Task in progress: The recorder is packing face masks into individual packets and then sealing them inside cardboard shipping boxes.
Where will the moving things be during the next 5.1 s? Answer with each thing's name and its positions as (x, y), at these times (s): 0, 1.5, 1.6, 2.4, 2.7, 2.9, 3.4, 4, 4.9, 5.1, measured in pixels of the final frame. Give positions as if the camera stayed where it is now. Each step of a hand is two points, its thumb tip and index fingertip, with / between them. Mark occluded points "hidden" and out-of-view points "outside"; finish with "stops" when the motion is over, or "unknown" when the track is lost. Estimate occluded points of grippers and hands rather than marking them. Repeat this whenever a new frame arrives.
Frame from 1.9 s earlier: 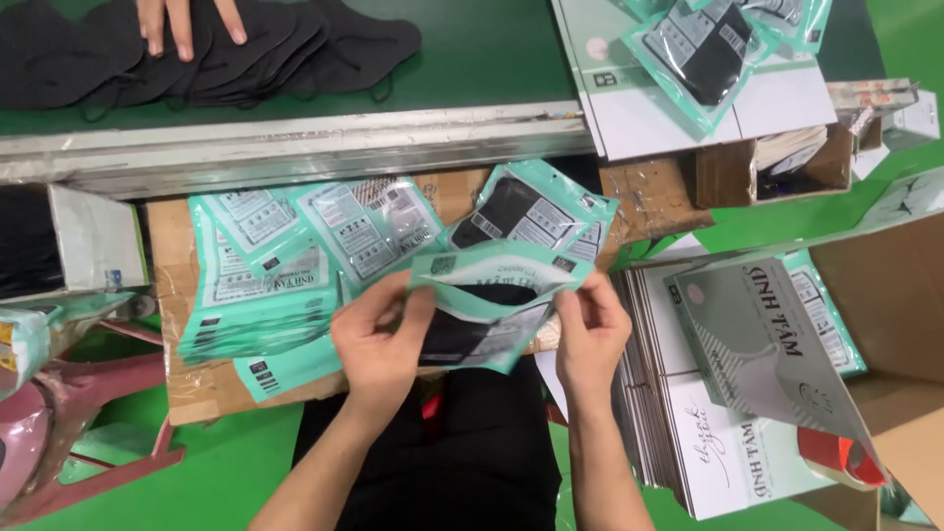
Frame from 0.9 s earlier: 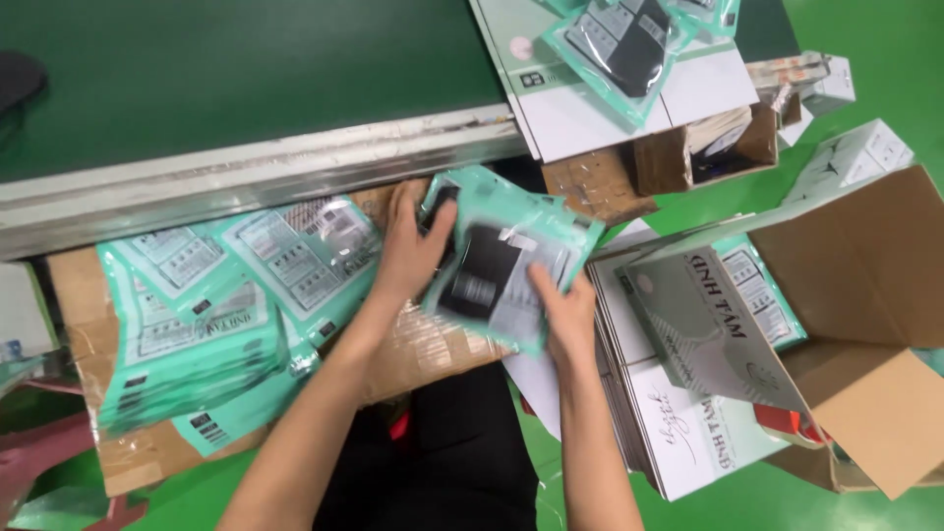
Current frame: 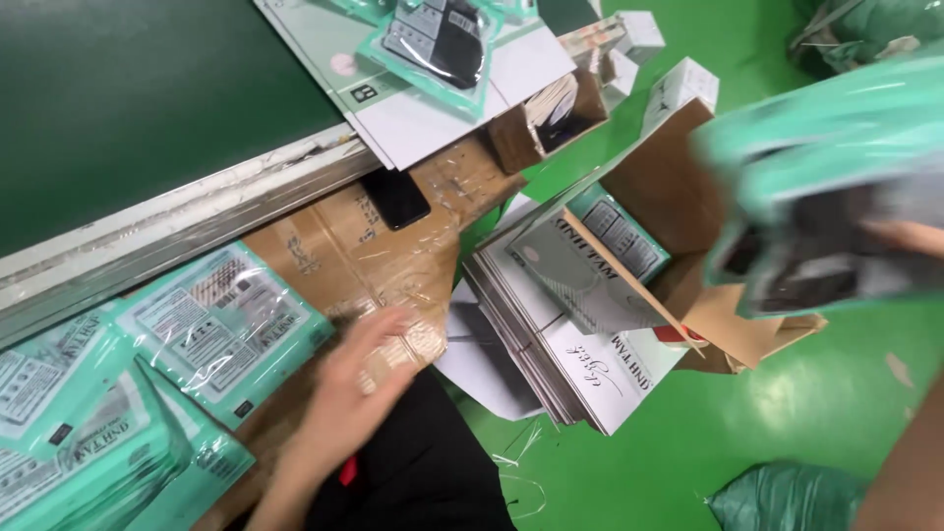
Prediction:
stack of filled mask packets: (826, 170) (666, 291) (666, 291) (666, 291) (666, 291) hidden hidden hidden hidden hidden
teal packet of black masks: hidden outside outside (489, 44) outside (631, 73) hidden hidden hidden hidden
teal packet of black masks: hidden (502, 135) (538, 87) (682, 19) outside (739, 89) (668, 204) (668, 204) hidden hidden
teal packet of black masks: (437, 44) (437, 44) (437, 44) (437, 44) (437, 44) (437, 44) (491, 184) (673, 100) hidden hidden
left hand: (408, 372)/(404, 317) (388, 20)/outside outside (473, 90)/(453, 56) (466, 19)/(451, 16) (556, 87)/(565, 92) (487, 188)/(465, 161) (686, 158)/(725, 146) outside outside
right hand: (876, 267)/(860, 245) (521, 124)/(538, 112) (562, 80)/(565, 53) unknown

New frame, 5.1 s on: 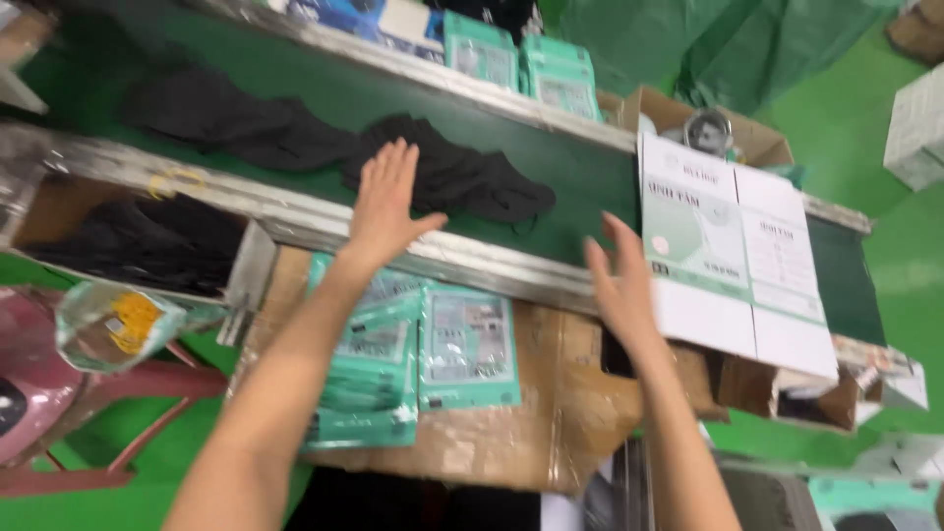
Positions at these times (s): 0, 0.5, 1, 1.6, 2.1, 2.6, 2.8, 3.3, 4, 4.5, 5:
stack of black face masks: (450, 174) (486, 192) (551, 384) (563, 381) (478, 388) (481, 411) (486, 404) (510, 382) (493, 392) (510, 334) (507, 392)
teal zip packet: (468, 347) (468, 347) (468, 347) (468, 347) (448, 315) (461, 338) (481, 319) (515, 294) (484, 330) (482, 325) (502, 416)
left hand: (440, 220)/(411, 146) (453, 214)/(474, 166) (537, 425)/(536, 330) (546, 400)/(539, 334) (447, 374)/(459, 350) (459, 373)/(469, 362) (475, 380)/(480, 371) (476, 375)/(477, 347) (490, 389)/(492, 374) (491, 387)/(485, 374) (530, 426)/(535, 393)
right hand: (602, 252)/(623, 225) (536, 216)/(582, 141) (538, 405)/(606, 351) (564, 396)/(583, 369) (505, 376)/(504, 366) (499, 397)/(502, 393) (503, 386)/(517, 375) (527, 372)/(589, 357) (505, 392)/(598, 362) (510, 406)/(505, 407) (529, 446)/(541, 425)

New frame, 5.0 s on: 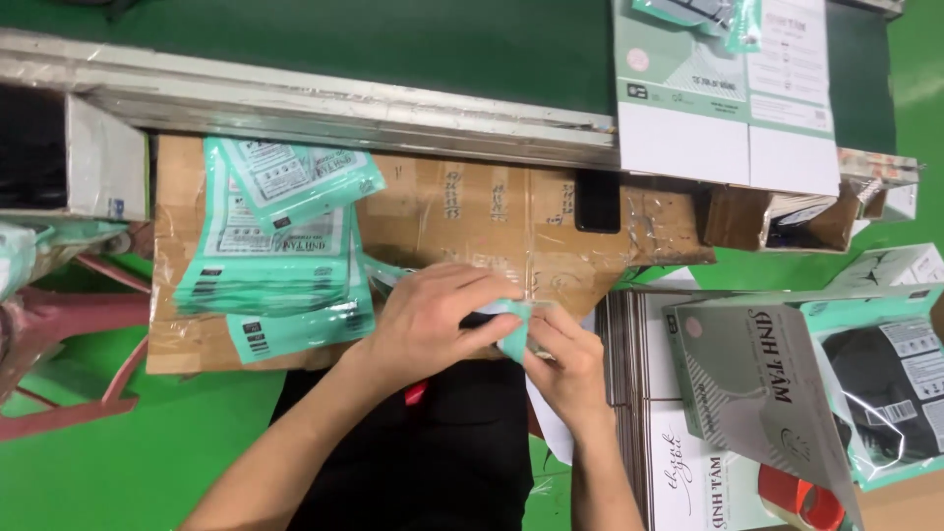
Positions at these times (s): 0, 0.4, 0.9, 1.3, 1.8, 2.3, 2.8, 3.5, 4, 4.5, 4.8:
stack of black face masks: (491, 283) (493, 345) (493, 342) (503, 329) (513, 271) stops
teal zip packet: (479, 313) (512, 331) (506, 325) (514, 303) (518, 264) stops
stack of empty teal packets: (268, 248) (268, 248) (268, 248) (268, 248) (287, 302) (286, 280) (285, 286) (260, 419) outside outside outside
left hand: (510, 319)/(511, 283) (465, 284)/(467, 283) (475, 299)/(475, 288) (487, 294)/(483, 272) (262, 293)/(226, 266) (263, 254)/(262, 235) (258, 241)/(285, 243) (260, 363)/(283, 338) (179, 455)/(198, 429) (104, 520)/(136, 459) (138, 501)/(145, 456)
right hand: (518, 335)/(528, 312) (585, 292)/(583, 284) (552, 296)/(550, 289) (523, 293)/(529, 277) (373, 219)/(398, 200) (377, 205)/(384, 200) (333, 249)/(320, 235) (317, 306)/(313, 300) (66, 490)/(47, 477) (111, 466)/(93, 455) (115, 481)/(85, 483)

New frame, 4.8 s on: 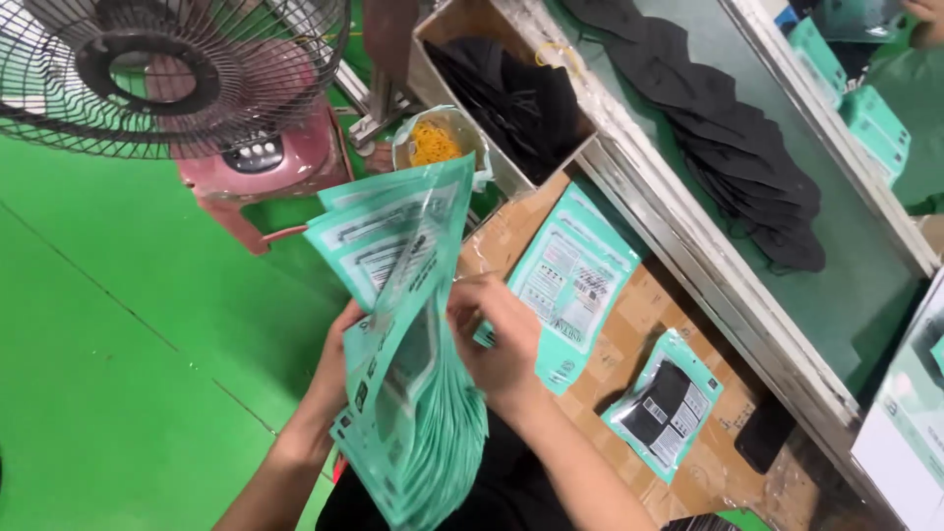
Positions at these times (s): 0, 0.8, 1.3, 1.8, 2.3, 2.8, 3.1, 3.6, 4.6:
stack of empty teal packets: (410, 369) (461, 375) (579, 251) (646, 261) stops
stack of black face masks: (752, 184) (752, 184) (752, 184) outside outside outside outside outside (870, 455)
teal zip packet: hidden hidden (566, 189) (591, 188) stops
left hand: (396, 320)/(405, 286) (414, 371)/(424, 331) (554, 206)/(543, 144) (585, 339)/(614, 253) (829, 141)/(905, 66) (887, 188)/outside (901, 153)/(914, 102) (872, 193)/outside (679, 308)/(695, 307)
right hand: (451, 306)/(453, 297) (516, 131)/(510, 123) (658, 285)/(672, 264) (889, 168)/(928, 176) outside outside outside (887, 184)/outside (706, 322)/(709, 308)

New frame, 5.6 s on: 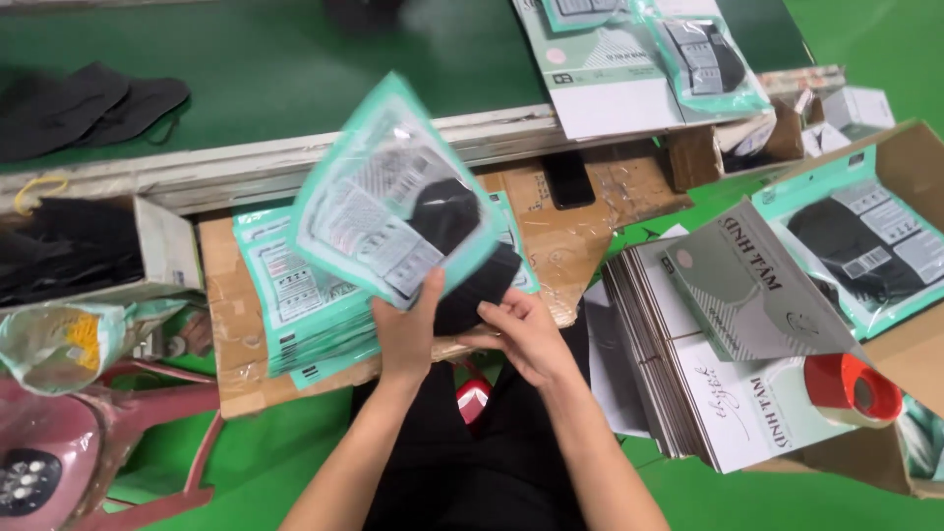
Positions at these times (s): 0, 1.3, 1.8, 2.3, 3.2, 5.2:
stack of black face masks: (465, 254) (500, 332) (491, 325) (490, 290) (484, 304) (484, 304)
teal zip packet: (391, 199) (509, 323) (506, 317) (509, 280) (483, 309) (483, 309)
printed cardboard shipping box: (826, 273) (826, 273) (826, 273) (826, 273) (826, 273) (766, 378)
left hand: (445, 276)/(437, 265) (459, 250)/(464, 247) (460, 250)/(461, 245) (461, 233)/(459, 228) (321, 324)/(271, 265) unknown
right hand: (491, 296)/(489, 290) (581, 248)/(579, 249) (543, 258)/(543, 263) (506, 260)/(510, 250) (427, 327)/(428, 287) (817, 530)/(842, 490)

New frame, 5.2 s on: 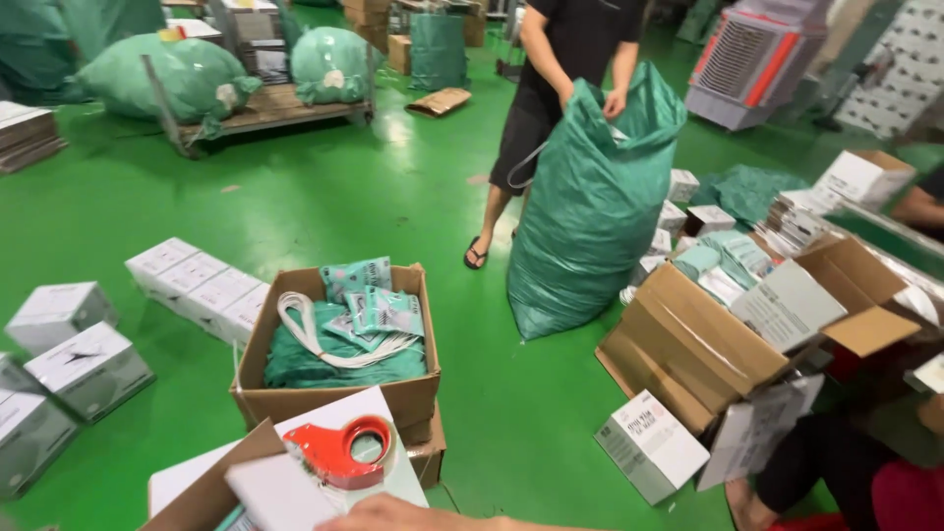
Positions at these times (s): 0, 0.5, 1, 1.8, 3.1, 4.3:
printed cardboard shipping box: (258, 499) (253, 498) (208, 387) outside outside outside
orange tape dispenser: (339, 450) (339, 450) (339, 450) (339, 450) (309, 403) (308, 428)
right hand: outside/(334, 522) outside outside/(264, 519) outside/(16, 530) (332, 412)/(337, 392) (326, 393)/(335, 395)

